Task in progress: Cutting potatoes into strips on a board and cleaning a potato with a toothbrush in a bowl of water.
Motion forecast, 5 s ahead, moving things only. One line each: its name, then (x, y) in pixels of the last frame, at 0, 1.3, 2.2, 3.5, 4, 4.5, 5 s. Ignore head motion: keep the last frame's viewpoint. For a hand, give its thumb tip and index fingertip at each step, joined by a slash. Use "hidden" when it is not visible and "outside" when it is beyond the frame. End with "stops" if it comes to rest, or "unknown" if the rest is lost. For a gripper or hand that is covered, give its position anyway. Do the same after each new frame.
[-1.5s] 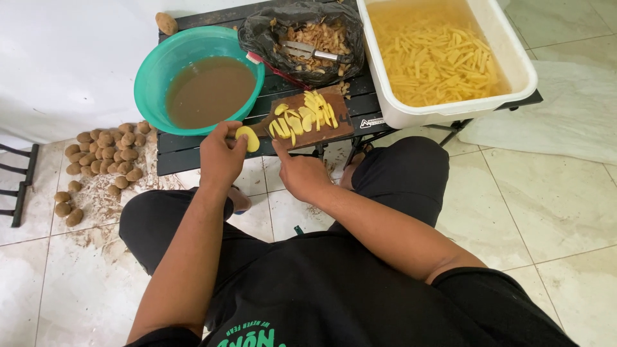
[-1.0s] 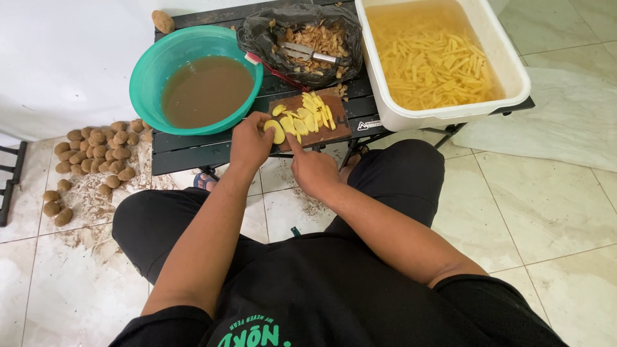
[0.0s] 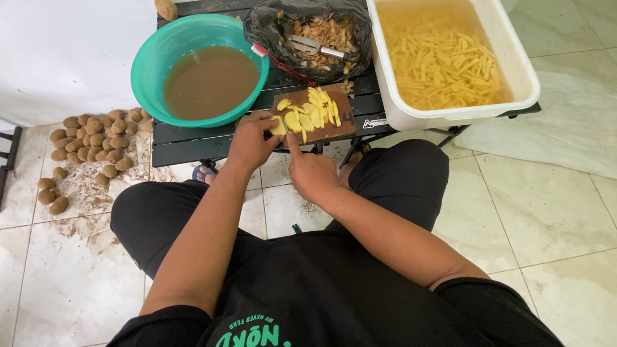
left hand: (280, 137)/(278, 121) (279, 136)/(274, 119) (278, 135)/(269, 115) stops

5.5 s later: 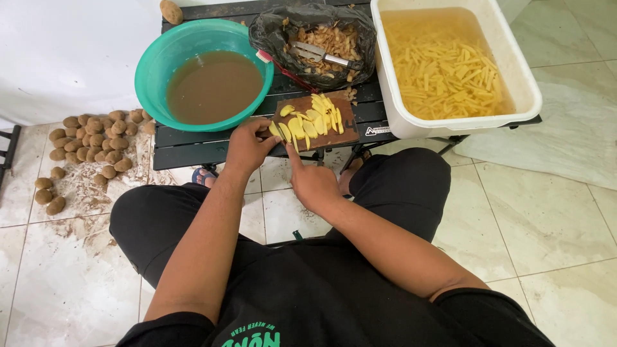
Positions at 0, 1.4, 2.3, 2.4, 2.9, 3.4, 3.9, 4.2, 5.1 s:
orange-handled knife: (285, 141) (279, 135) (282, 139) (281, 138) (282, 133) (318, 124) (354, 127) (346, 139) (289, 147)
small potato slice: (287, 110) (287, 110) (287, 110) (287, 110) (287, 110) (287, 110) (287, 110) (282, 116) (264, 135)
bunch of cut potato strips: (313, 119) (313, 119) (313, 119) (313, 119) (313, 119) (313, 119) (327, 113) (325, 117) (314, 119)
left hand: (280, 139)/(270, 123) (278, 136)/(271, 123) (275, 133)/(271, 124) (275, 133)/(271, 124) (275, 132)/(271, 122) (279, 130)/(276, 118) (321, 130)/(321, 119) (300, 117)/(304, 106) (258, 136)/(258, 129)
right hand: (296, 177)/(292, 144) (288, 165)/(283, 138) (289, 170)/(287, 141) (290, 169)/(286, 140) (288, 158)/(286, 132) (324, 149)/(318, 120) (354, 150)/(355, 121) (349, 161)/(347, 132) (301, 171)/(291, 145)

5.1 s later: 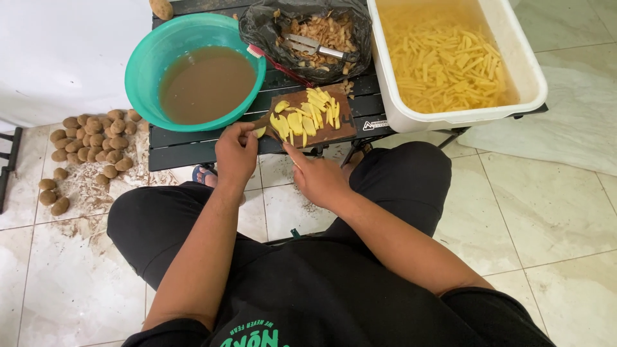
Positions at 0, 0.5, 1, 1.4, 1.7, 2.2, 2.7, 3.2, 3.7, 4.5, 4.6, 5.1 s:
wooden cutting board: (308, 119) (308, 119) (308, 119) (308, 119) (308, 119) (308, 119) (308, 119) (308, 119) (308, 121) (300, 135) (300, 131) (369, 48)
orange-handled knife: (283, 144) (289, 136) (290, 133) (287, 135) (283, 135) (282, 133) (283, 133) (280, 132) (312, 132) (365, 119) (369, 116) (445, 69)
small potato slice: (258, 132) (270, 129) (277, 126) (277, 125) (277, 126) (276, 126) (275, 125) (275, 126) hidden hidden hidden hidden
bunch of cut potato strips: (308, 115) (308, 115) (308, 115) (308, 115) (308, 115) (308, 115) (308, 115) (308, 115) (308, 115) (304, 131) (303, 128) (371, 40)
left hand: (252, 134)/(253, 126) (262, 128)/(263, 121) (269, 124)/(269, 113) (272, 129)/(270, 123) (273, 128)/(271, 121) (272, 128)/(271, 123) (272, 128)/(271, 123) (273, 128)/(271, 124) (266, 143)/(262, 122) (264, 171)/(254, 164) (263, 169)/(254, 163) (319, 97)/(304, 85)
right hand: (296, 168)/(286, 142) (299, 160)/(293, 134) (301, 158)/(295, 132) (299, 160)/(293, 134) (295, 163)/(289, 135) (296, 159)/(289, 133) (294, 161)/(290, 133) (291, 161)/(286, 135) (320, 154)/(313, 126) (362, 137)/(368, 110) (369, 134)/(371, 107) (461, 97)/(449, 72)

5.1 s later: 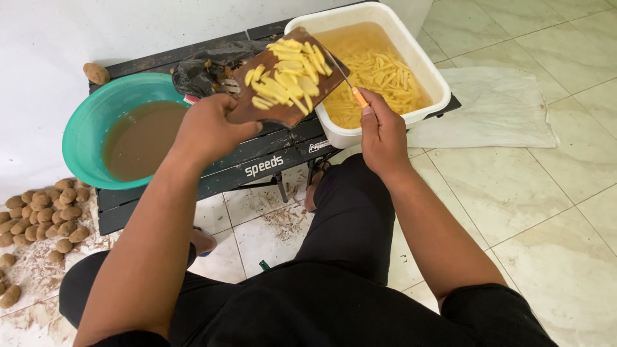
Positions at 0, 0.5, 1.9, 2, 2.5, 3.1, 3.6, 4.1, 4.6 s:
wooden cutting board: (286, 81) (326, 69) (333, 90) (336, 89) (335, 83) (331, 81) (333, 78) stops
orange-handled knife: (353, 89) (370, 91) (375, 77) (377, 79) (363, 94) (382, 86) (361, 100) (362, 95) (358, 94)
bunch of cut potato strips: (287, 74) (327, 64) (334, 92) (334, 92) (330, 86) stops
left hand: (254, 130)/(239, 121) (298, 110)/(285, 102) (306, 125)/(290, 109) (305, 126)/(291, 110) (308, 123)/(289, 108) (309, 120)/(290, 106) (308, 116)/(288, 101) (310, 117)/(289, 102) (311, 117)/(292, 104)
right hand: (371, 109)/(357, 90) (385, 118)/(378, 93) (388, 100)/(376, 78) (391, 100)/(381, 78) (379, 116)/(369, 92) (392, 107)/(387, 85) (372, 124)/(366, 100) (373, 119)/(369, 95) (365, 117)/(362, 93)

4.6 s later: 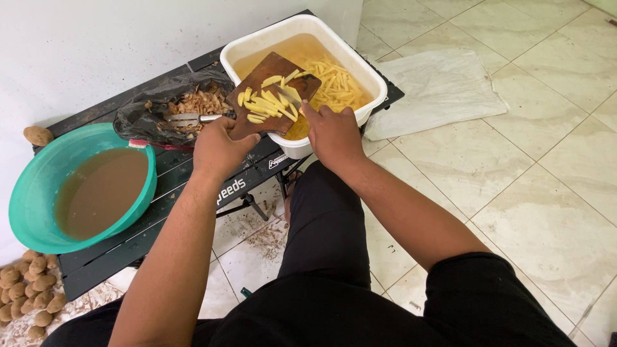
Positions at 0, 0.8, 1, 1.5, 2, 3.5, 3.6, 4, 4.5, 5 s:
wooden cutting board: (271, 95) (269, 96) (268, 96) (267, 96) (277, 87) (226, 176) (220, 185) (224, 182) (225, 179) (221, 182)
orange-handled knife: (300, 105) (288, 117) (297, 107) (333, 84) (285, 115) (367, 114) (375, 115) (363, 116) (256, 173) (251, 166)
bunch of cut potato strips: (269, 100) (276, 93) (286, 87) (334, 81) hidden hidden hidden hidden hidden hidden
left hand: (257, 137)/(237, 128) (257, 135)/(234, 126) (256, 135)/(234, 127) (252, 136)/(231, 127) (261, 125)/(240, 114) (205, 234)/(191, 220) (202, 238)/(186, 228) (200, 225)/(188, 228) (203, 226)/(189, 204) (207, 231)/(189, 207)
right hand: (312, 126)/(303, 104) (305, 131)/(292, 114) (314, 124)/(301, 104) (343, 101)/(337, 83) (307, 131)/(290, 109) (377, 124)/(367, 114) (383, 125)/(372, 115) (369, 116)/(368, 131) (248, 192)/(237, 179) (234, 183)/(229, 177)

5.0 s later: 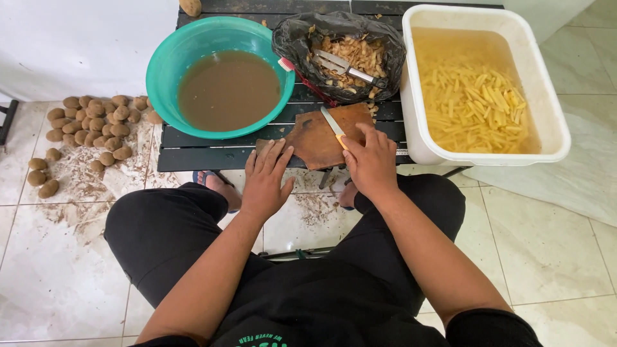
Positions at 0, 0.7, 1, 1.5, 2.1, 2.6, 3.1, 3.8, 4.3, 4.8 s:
red toothbrush: (306, 82) (306, 82) (306, 82) (296, 73) (305, 74) (286, 80) (274, 71) (291, 95) stops
whole unpeeled potato: (190, 5) (190, 5) (190, 5) (190, 5) (189, 6) outside (217, 80) (238, 101) (232, 96) (219, 96)
left hand: (292, 178)/(292, 148) (292, 174)/(292, 147) (295, 179)/(296, 170) outside (175, 10)/(191, 8) outside (217, 88)/(204, 76) (239, 110)/(235, 94) (217, 80)/(211, 80) (214, 87)/(209, 77)
right hand: (345, 150)/(343, 141) (351, 142)/(350, 129) (348, 140)/(346, 139) (298, 80)/(298, 69) (295, 70)/(296, 65) (278, 84)/(282, 80) (270, 76)/(267, 68) (287, 98)/(281, 91) stops

